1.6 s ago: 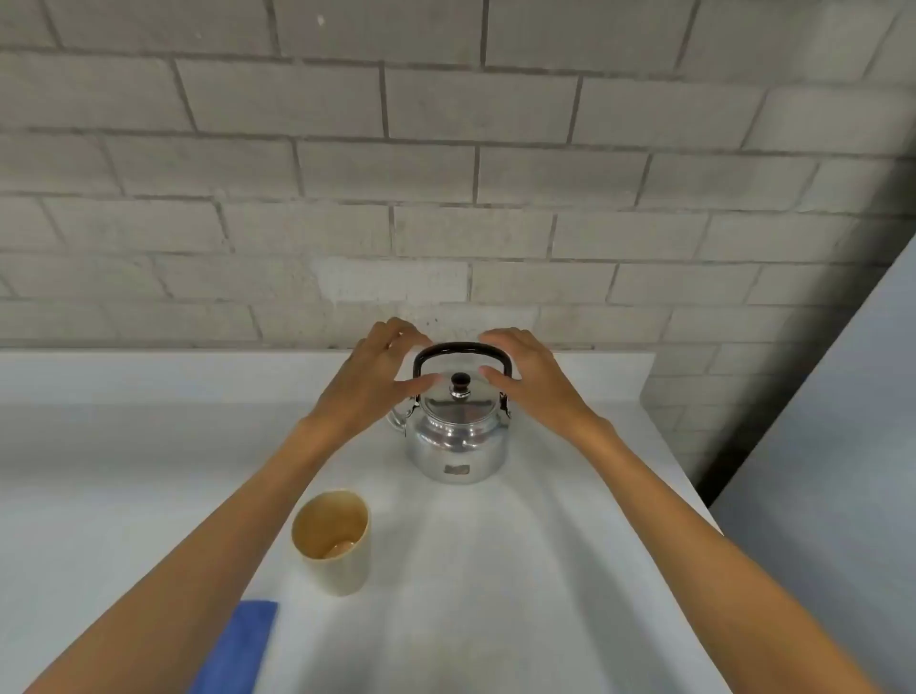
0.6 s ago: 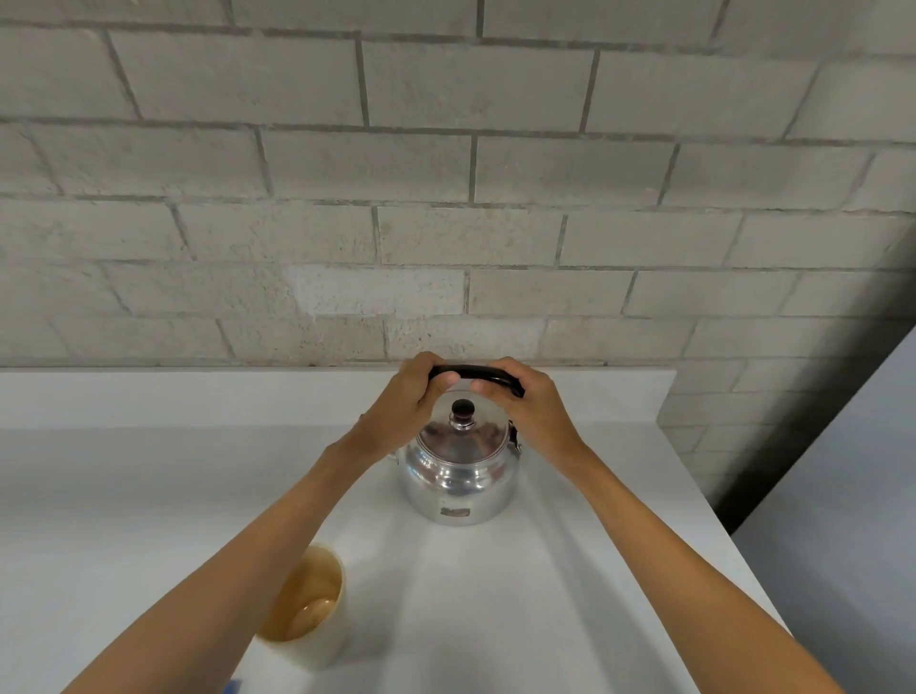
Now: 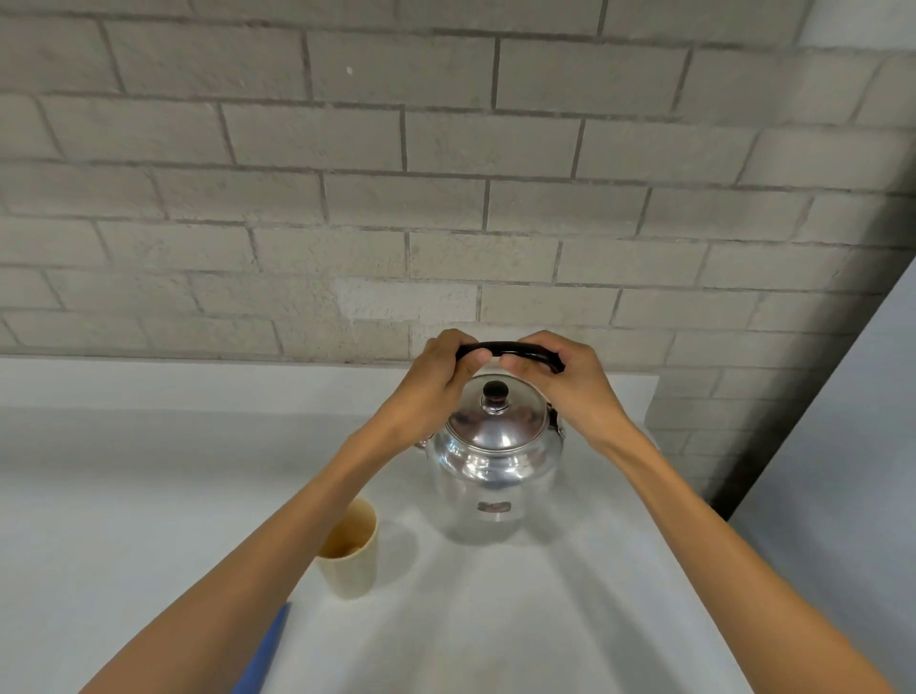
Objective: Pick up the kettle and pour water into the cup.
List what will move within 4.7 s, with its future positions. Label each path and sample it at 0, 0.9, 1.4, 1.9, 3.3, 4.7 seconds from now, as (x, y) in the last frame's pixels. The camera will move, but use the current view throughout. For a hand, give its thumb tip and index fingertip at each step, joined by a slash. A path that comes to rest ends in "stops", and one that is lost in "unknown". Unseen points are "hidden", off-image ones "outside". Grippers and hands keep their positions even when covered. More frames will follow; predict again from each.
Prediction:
silver kettle with black handle: (494, 451) (467, 544) (471, 543) (481, 545) (496, 547) (492, 540)
left hand: (483, 347)/(479, 356) (383, 545)/(358, 447) (367, 582)/(343, 490) (366, 578)/(344, 502) (366, 579)/(344, 503) (364, 584)/(337, 492)
right hand: (500, 357)/(504, 355) (447, 433)/(451, 421) (430, 436)/(436, 423) (434, 438)/(437, 420) (441, 434)/(447, 418) (444, 423)/(451, 412)

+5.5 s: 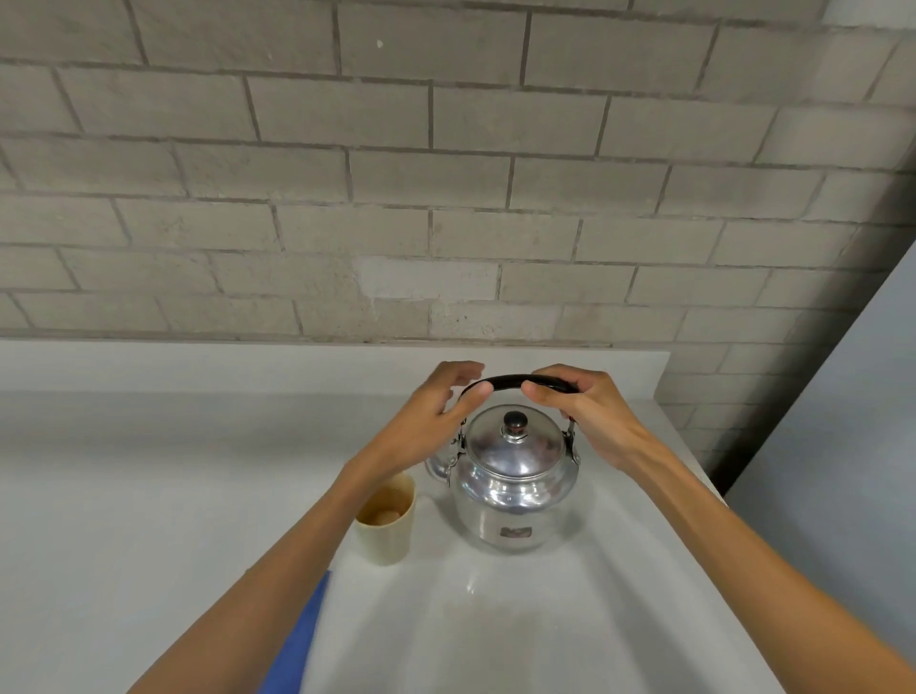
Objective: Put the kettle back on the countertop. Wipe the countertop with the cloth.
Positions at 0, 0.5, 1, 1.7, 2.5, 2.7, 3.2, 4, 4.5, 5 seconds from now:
silver kettle with black handle: (514, 477) (498, 447) (489, 416) stops
folded blue cloth: (299, 647) (299, 647) (299, 647) (299, 647) (299, 647) (299, 647) (299, 647) (336, 673) outside outside
left hand: (486, 383)/(486, 365) (496, 365)/(489, 383) (484, 340)/(475, 357) (476, 372)/(461, 340) (370, 606)/(377, 594) (339, 662)/(339, 650) outside outside outside (327, 690)/(324, 635)
right hand: (522, 387)/(521, 382) (513, 372)/(513, 373) (498, 342)/(498, 344) (513, 353)/(526, 322) (441, 583)/(443, 576) (391, 639)/(392, 629) (276, 626)/(337, 533) (349, 584)/(355, 575) (438, 617)/(452, 576) outside/(372, 646)

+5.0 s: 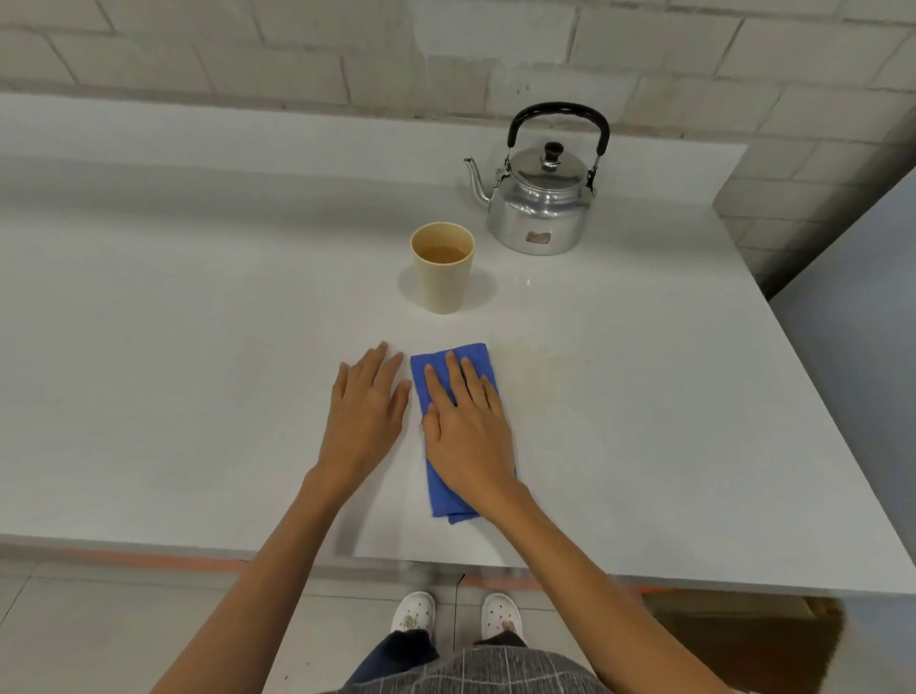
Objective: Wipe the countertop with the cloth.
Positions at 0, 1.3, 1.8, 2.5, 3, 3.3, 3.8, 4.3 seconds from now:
folded blue cloth: (461, 431) (628, 431) (520, 413) (555, 376) (467, 436) (510, 463) (364, 391) (319, 383)
left hand: (401, 381)/(396, 351) (402, 385)/(398, 352) (403, 384)/(397, 352) (402, 383)/(398, 353) (402, 386)/(396, 355) (393, 386)/(392, 359) (309, 417)/(323, 379) (316, 423)/(297, 387)
right hand: (431, 402)/(436, 358) (605, 398)/(612, 360) (492, 388)/(488, 347) (529, 349)/(533, 312) (432, 413)/(431, 366) (482, 437)/(471, 387) (336, 363)/(356, 322) (346, 357)/(332, 324)

